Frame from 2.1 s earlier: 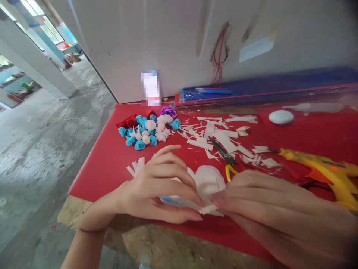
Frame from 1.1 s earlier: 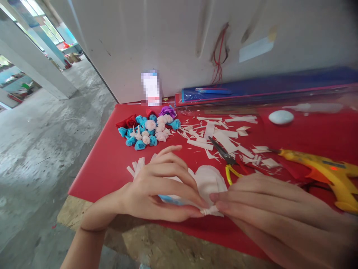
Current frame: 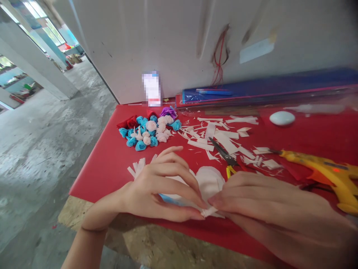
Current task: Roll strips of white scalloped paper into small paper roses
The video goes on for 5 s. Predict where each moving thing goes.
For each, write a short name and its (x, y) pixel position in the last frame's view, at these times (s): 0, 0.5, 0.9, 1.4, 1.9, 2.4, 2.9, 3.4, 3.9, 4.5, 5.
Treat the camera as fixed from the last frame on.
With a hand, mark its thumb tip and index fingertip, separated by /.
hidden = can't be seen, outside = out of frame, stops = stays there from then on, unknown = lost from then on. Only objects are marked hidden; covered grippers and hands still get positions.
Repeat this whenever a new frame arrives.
rolled white paper rosebud: (209, 212) (209, 210) (208, 209) (204, 196) (205, 198) (205, 196) (205, 204) (206, 202) (204, 210) (202, 195) (201, 195)
left hand: (211, 216)/(204, 209) (209, 215)/(202, 212) (208, 215)/(206, 214) (204, 205)/(204, 201) (212, 203)/(206, 196) (211, 203)/(207, 196) (210, 209)/(205, 205) (209, 221)/(205, 204) (202, 213)/(200, 211) (195, 199)/(205, 193) (194, 197)/(207, 195)
right hand: (226, 199)/(213, 214) (220, 196)/(218, 215) (216, 194)/(219, 214) (223, 191)/(207, 201) (201, 196)/(208, 201) (204, 203)/(205, 198) (205, 208)/(209, 209) (207, 195)/(211, 207) (225, 193)/(211, 211) (228, 191)/(203, 201) (235, 202)/(202, 201)

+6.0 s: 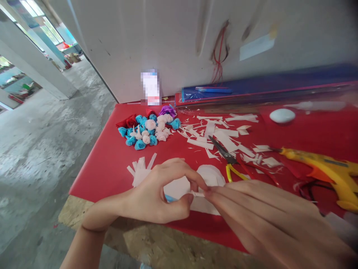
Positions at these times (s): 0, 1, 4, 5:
rolled white paper rosebud: (198, 194) (194, 187) hidden (211, 184)
left hand: (187, 198)/(205, 196) (170, 137)/(174, 142) (151, 104)/(150, 104) (213, 186)/(215, 185)
right hand: (231, 203)/(204, 203) (222, 184)/(200, 192) unknown

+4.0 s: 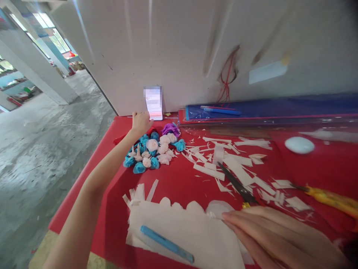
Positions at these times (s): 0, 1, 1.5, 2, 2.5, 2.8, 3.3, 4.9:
rolled white paper rosebud: hidden outside (248, 266) outside outside outside outside hidden
left hand: (153, 120)/(152, 120) outside outside/(250, 266) (237, 263)/outside outside outside outside (176, 207)/(181, 205)

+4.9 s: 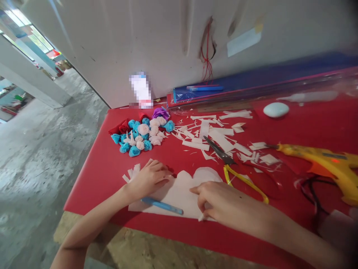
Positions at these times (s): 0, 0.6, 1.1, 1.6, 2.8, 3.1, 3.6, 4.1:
rolled white paper rosebud: hidden hidden (186, 191) (207, 194) (219, 179) (219, 176) (219, 173) (217, 179)
white paper petal: hidden hidden (175, 169) (202, 172) (221, 173) (221, 171) (222, 169) (222, 177)
left hand: (168, 178)/(173, 176) (172, 176)/(171, 180) (171, 164)/(169, 166) (196, 168)/(190, 161) (223, 186)/(236, 187) (222, 190)/(236, 182) (219, 191)/(229, 182) (215, 184)/(220, 187)

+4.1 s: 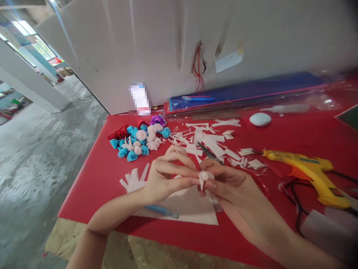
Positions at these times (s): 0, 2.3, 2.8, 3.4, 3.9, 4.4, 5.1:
rolled white paper rosebud: (204, 178) (202, 186) (201, 186) (203, 187) (202, 192) (201, 193) (199, 196)
white paper petal: (208, 176) (197, 179) (195, 179) (199, 182) (205, 193) (203, 194) (204, 198)
right hand: (203, 182)/(208, 182) (196, 189)/(204, 191) (200, 192)/(201, 188) (198, 191)/(203, 188) (210, 185)/(204, 194) (213, 182)/(202, 189) (216, 185)/(206, 196)

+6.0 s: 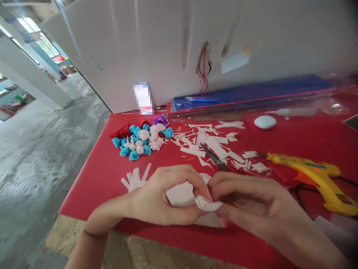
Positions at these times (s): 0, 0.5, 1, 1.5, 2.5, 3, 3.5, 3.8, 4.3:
rolled white paper rosebud: (206, 204) (205, 209) (202, 213) (201, 227) (205, 201) (205, 196) (201, 198) (201, 202) (200, 202)
white paper petal: (213, 206) (214, 210) (212, 214) (206, 232) (212, 204) (211, 199) hidden hidden hidden
left hand: (205, 209)/(207, 203) (207, 213)/(206, 211) (203, 213)/(199, 214) (209, 230)/(198, 232) (212, 207)/(206, 199) (216, 201)/(206, 194) (213, 204)/(205, 196) (211, 210)/(203, 205) (214, 213)/(203, 207)
right hand: (208, 204)/(211, 210) (215, 197)/(213, 204) (203, 204)/(208, 215) (202, 223)/(204, 231) (204, 195)/(208, 201) (215, 190)/(210, 197) (209, 196)/(209, 202) (203, 208)/(208, 211) (203, 206)/(203, 212)

